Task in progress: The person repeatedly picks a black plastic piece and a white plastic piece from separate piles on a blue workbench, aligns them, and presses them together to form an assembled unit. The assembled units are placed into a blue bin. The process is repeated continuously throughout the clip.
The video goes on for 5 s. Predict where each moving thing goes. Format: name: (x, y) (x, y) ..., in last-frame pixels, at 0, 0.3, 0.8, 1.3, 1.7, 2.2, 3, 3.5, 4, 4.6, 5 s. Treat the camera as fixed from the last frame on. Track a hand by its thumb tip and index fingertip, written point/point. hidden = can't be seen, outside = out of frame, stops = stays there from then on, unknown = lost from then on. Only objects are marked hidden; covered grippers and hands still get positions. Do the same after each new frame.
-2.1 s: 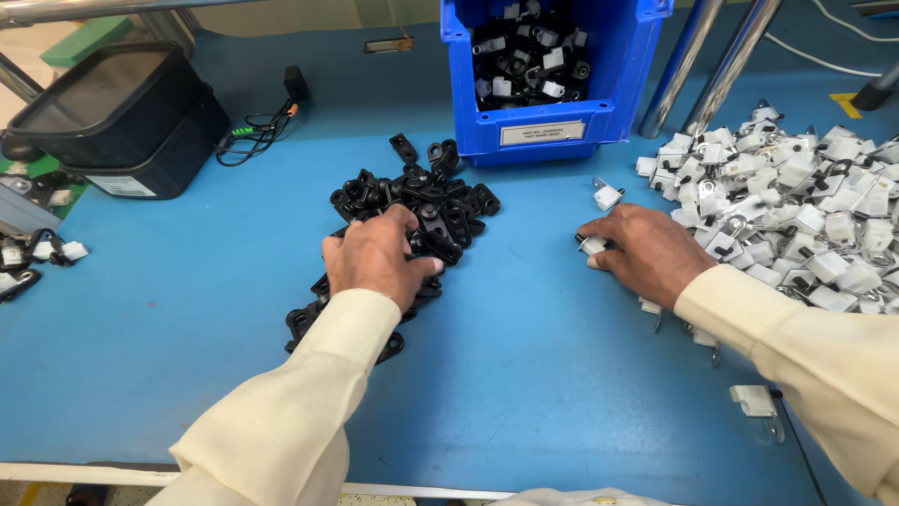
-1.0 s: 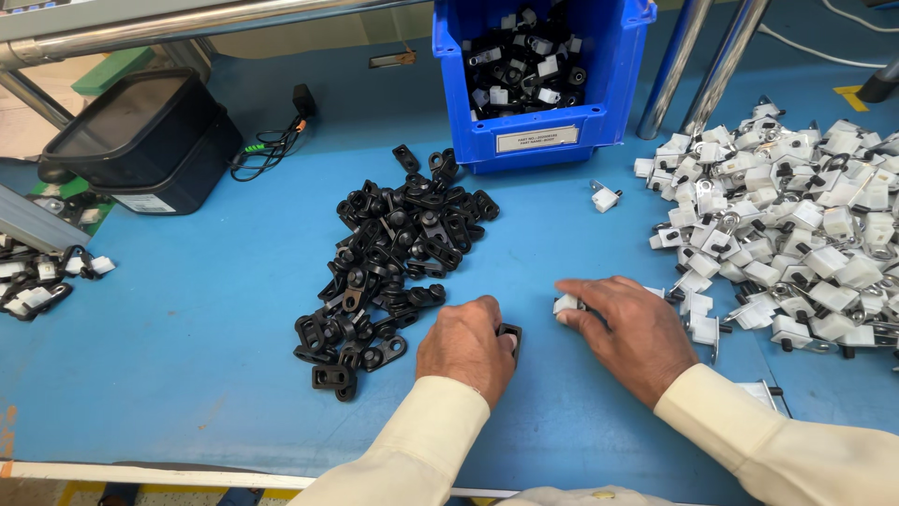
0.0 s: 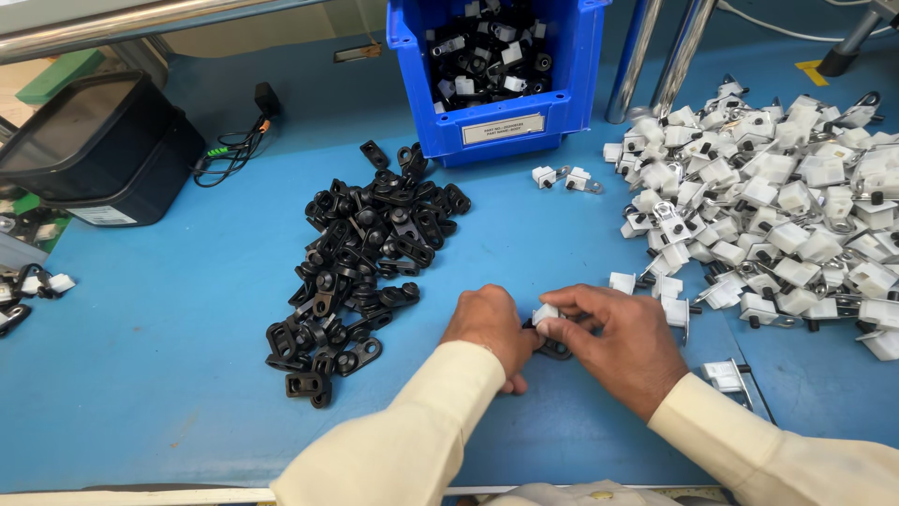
black oblong plastic piece: (551, 344) (544, 341) (545, 343) (538, 333) (536, 342) (535, 332) (521, 326) (529, 338) (518, 314) (528, 317) (533, 322)
white plastic piece with metal tab: (546, 316) (539, 324) (539, 325) (536, 314) (532, 319) (533, 318) (526, 318) (529, 328) (519, 319) (529, 317) (532, 322)
left hand: (538, 337)/(515, 351) (524, 326)/(522, 343) (524, 303)/(517, 311) (553, 334)/(532, 358) (520, 324)/(529, 339) (550, 334)/(543, 358) (537, 332)/(528, 343) (541, 340)/(526, 318) (530, 334)/(516, 314) (540, 330)/(522, 310) (542, 333)/(523, 314)
right hand: (547, 329)/(547, 299) (541, 337)/(540, 308) (536, 335)/(536, 308) (541, 317)/(532, 303) (534, 319)/(526, 303) (529, 316)/(540, 317) (528, 285)/(544, 313) (536, 314)/(551, 338) (545, 347)/(539, 320) (551, 315)/(548, 337) (551, 307)/(546, 336)

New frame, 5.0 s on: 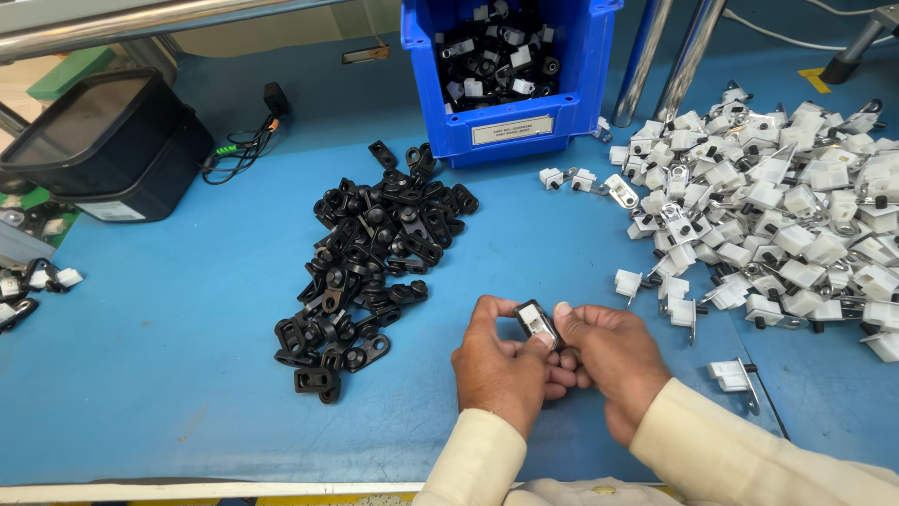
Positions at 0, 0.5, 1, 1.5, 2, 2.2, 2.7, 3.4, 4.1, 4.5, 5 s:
black oblong plastic piece: (538, 322) (532, 312) (539, 334) (559, 319) (559, 312) (560, 314) (564, 323) (555, 336) (551, 342) (564, 336) (567, 320)
white plastic piece with metal tab: (537, 322) (536, 312) (546, 333) (560, 315) (561, 312) (563, 314) (566, 323) (556, 340) (550, 342) (564, 338) (564, 322)
left hand: (547, 333)/(528, 314) (547, 325)/(524, 304) (555, 331)/(540, 317) (547, 309)/(560, 326) (558, 320)/(553, 332) (563, 317)/(560, 334) (567, 328)/(555, 337) (578, 338)/(561, 343) (571, 343)/(555, 346) (576, 343)/(559, 351) (565, 321)/(553, 337)
right hand: (556, 308)/(551, 336) (563, 304)/(557, 328) (563, 327)/(568, 335) (574, 295)/(571, 323) (588, 307)/(574, 328) (583, 302)/(577, 330) (594, 284)/(583, 330) (575, 309)/(567, 319) (570, 323)/(572, 341) (593, 304)/(576, 332) (588, 341)/(575, 292)

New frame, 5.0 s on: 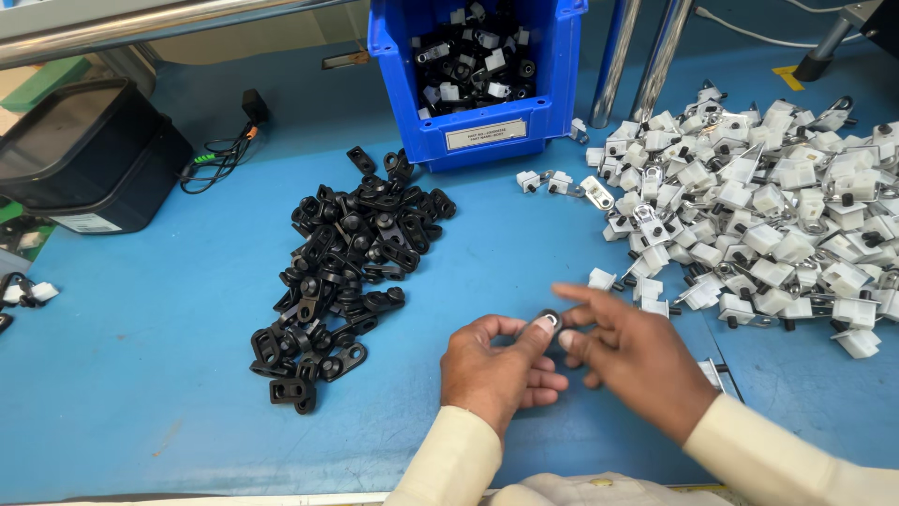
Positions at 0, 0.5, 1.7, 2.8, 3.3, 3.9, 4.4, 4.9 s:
black oblong plastic piece: hidden hidden (439, 247) (498, 345) (529, 334) (551, 341) stops
white plastic piece with metal tab: (601, 280) (601, 280) (601, 280) (566, 311) (562, 296) (552, 315) (541, 317) (541, 324)
left hand: (546, 324)/(535, 339) (543, 340)/(538, 328) (433, 260)/(417, 243) (493, 331)/(471, 327) (521, 327)/(503, 328) (541, 334)/(527, 347) (526, 326)/(528, 342) (520, 313)/(517, 314)
right hand: (570, 343)/(558, 293) (566, 324)/(551, 324) (584, 298)/(584, 277) (568, 327)/(573, 280) (564, 312)/(566, 285) (554, 334)/(555, 296) (543, 331)/(541, 300) (545, 338)/(534, 310)

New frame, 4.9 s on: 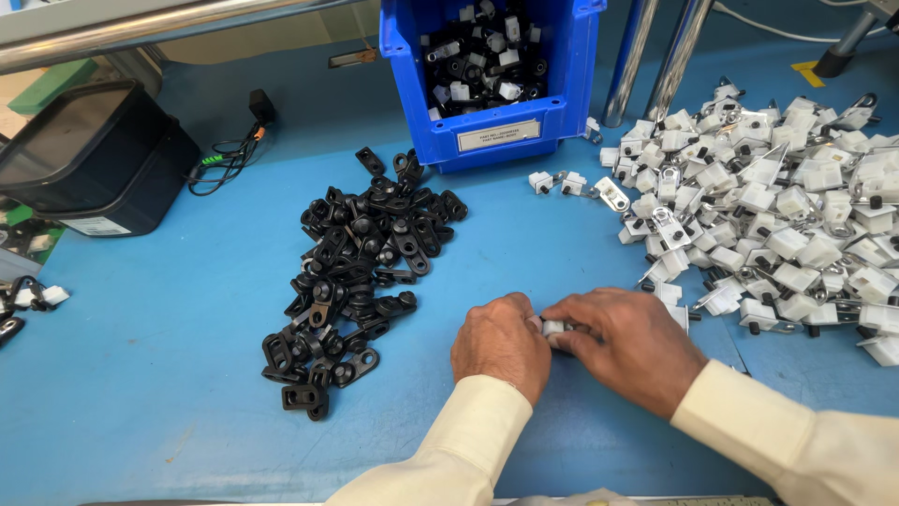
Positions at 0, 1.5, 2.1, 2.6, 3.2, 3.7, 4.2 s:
left hand: (531, 315)/(528, 316) (555, 333)/(549, 352) (565, 343)/(548, 359) (560, 337)/(560, 357) (573, 341)/(569, 320) (568, 346)/(555, 319) (563, 344)/(550, 321)
right hand: (557, 341)/(546, 312) (546, 314)/(547, 309) (545, 310)/(560, 320) (532, 308)/(558, 321) (581, 311)/(582, 349) (573, 313)/(571, 353) (586, 304)/(575, 343)

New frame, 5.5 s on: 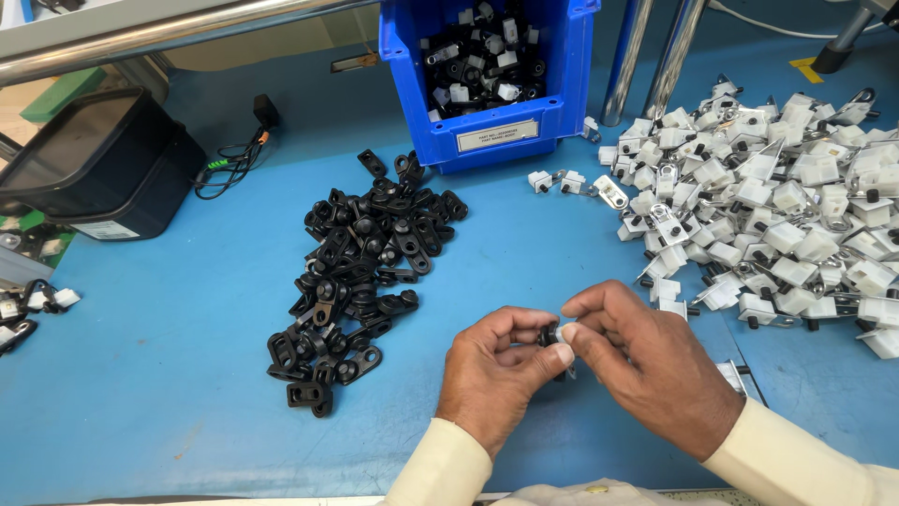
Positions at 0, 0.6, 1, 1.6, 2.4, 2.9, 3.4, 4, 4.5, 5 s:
black oblong plastic piece: (551, 339) (540, 332) (545, 340) (546, 342) (542, 334) (552, 340) (567, 353) (572, 329) (573, 316) (568, 320)
white plastic piece with metal tab: (565, 336) (551, 332) (549, 333) (547, 345) (547, 335) (546, 333) (571, 344) (569, 332) (575, 316) (571, 320)
left hand: (571, 349)/(563, 322) (564, 350)/(541, 315) (560, 353)/(546, 317) (560, 365)/(546, 330) (555, 353)/(540, 318) (557, 347)/(537, 317) (570, 341)/(553, 337) (554, 329)/(576, 340) (583, 326)/(583, 327) (580, 328)/(585, 342)
right hand: (576, 336)/(571, 310) (554, 319)/(557, 317) (562, 324)/(574, 353) (566, 341)/(567, 352) (562, 341)/(558, 354) (581, 329)/(569, 354) (584, 339)/(580, 354) (598, 306)/(595, 339) (594, 319)/(587, 331) (585, 317)/(582, 340)

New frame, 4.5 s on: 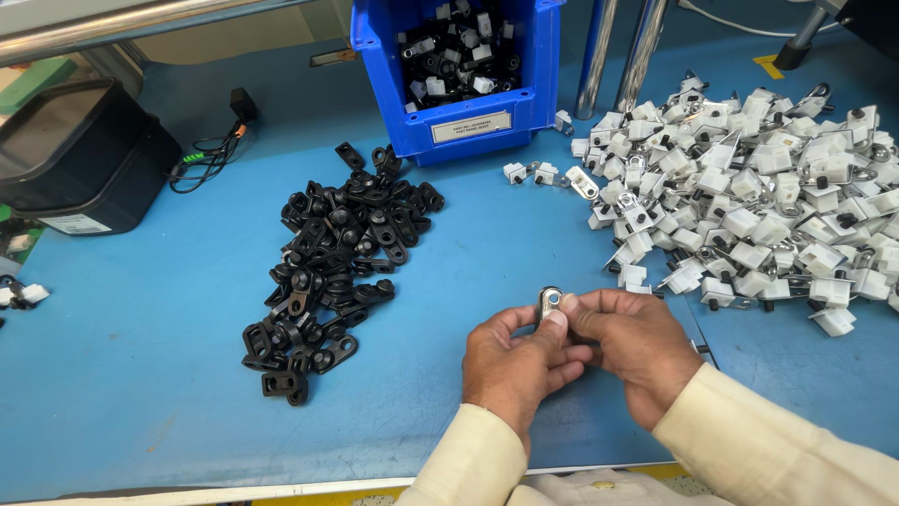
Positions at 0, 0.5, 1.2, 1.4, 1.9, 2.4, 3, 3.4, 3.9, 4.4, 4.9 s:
black oblong plastic piece: (549, 305) (544, 308) (542, 329) (543, 327) (539, 344) (540, 337) (546, 337) (554, 334) (556, 328) (535, 334) hidden
white plastic piece with metal tab: (551, 305) (547, 308) (545, 327) (545, 329) (547, 344) (547, 337) (553, 339) (554, 336) (556, 330) (537, 326) (478, 51)
left hand: (557, 313)/(558, 315) (554, 315)/(560, 329) (558, 333)/(552, 337) (553, 337)/(547, 339) (563, 348)/(538, 344) (560, 341)/(548, 346) (561, 346)/(547, 346) (562, 338)/(550, 346) (561, 337)/(549, 345) (539, 342)/(534, 335) (523, 371)/(519, 355)
right hand: (570, 307)/(563, 320) (561, 305)/(558, 328) (556, 314)/(555, 324) (561, 310)/(560, 322) (542, 316)/(548, 329) (560, 325)/(550, 320) (559, 321)/(555, 326) (569, 307)/(553, 325) (574, 340)/(545, 291) (557, 325)/(549, 322) (519, 107)/(523, 74)

